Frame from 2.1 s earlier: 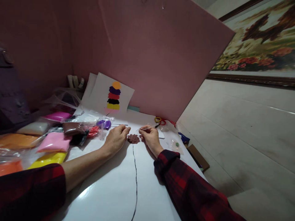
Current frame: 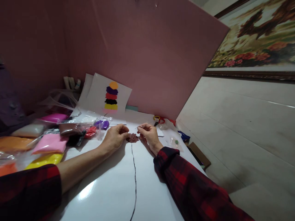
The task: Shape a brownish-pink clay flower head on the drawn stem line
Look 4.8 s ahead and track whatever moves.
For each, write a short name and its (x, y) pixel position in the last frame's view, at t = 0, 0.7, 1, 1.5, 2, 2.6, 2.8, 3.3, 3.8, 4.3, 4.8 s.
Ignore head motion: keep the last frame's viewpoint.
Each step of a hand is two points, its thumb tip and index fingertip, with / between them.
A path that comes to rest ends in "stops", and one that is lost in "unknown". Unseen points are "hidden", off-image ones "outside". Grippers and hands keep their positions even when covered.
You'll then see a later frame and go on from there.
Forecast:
left hand: (130, 133)/(129, 132) (128, 127)/(127, 133) (127, 131)/(126, 131) (127, 131)/(128, 131) (128, 128)/(126, 133) (131, 127)/(126, 136) (131, 128)/(126, 135) (129, 130)/(127, 134) (131, 131)/(131, 135) stops
right hand: (137, 127)/(140, 128) (137, 127)/(139, 128) (137, 127)/(139, 129) (137, 127)/(139, 129) (138, 128)/(139, 126) (138, 126)/(139, 128) (138, 126)/(139, 128) (137, 126)/(139, 128) (133, 128)/(135, 130) (132, 129)/(133, 133) (138, 126)/(138, 129)

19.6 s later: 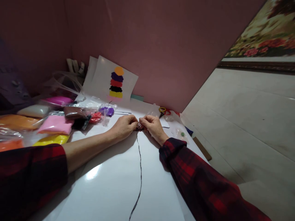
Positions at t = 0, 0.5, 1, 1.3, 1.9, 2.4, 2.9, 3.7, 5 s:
left hand: (138, 122)/(137, 127) (139, 123)/(138, 127) (139, 123)/(138, 127) (139, 123)/(138, 127) (139, 124)/(138, 127) (137, 124)/(137, 126) (136, 123)/(137, 126) (135, 119)/(136, 119) (133, 117)/(134, 117)
right hand: (139, 117)/(142, 124) (138, 117)/(141, 124) (138, 117)/(141, 124) (138, 118)/(141, 124) (138, 118)/(141, 124) (139, 117)/(142, 123) (140, 117)/(142, 122) (142, 114)/(143, 120) (145, 113)/(148, 120)

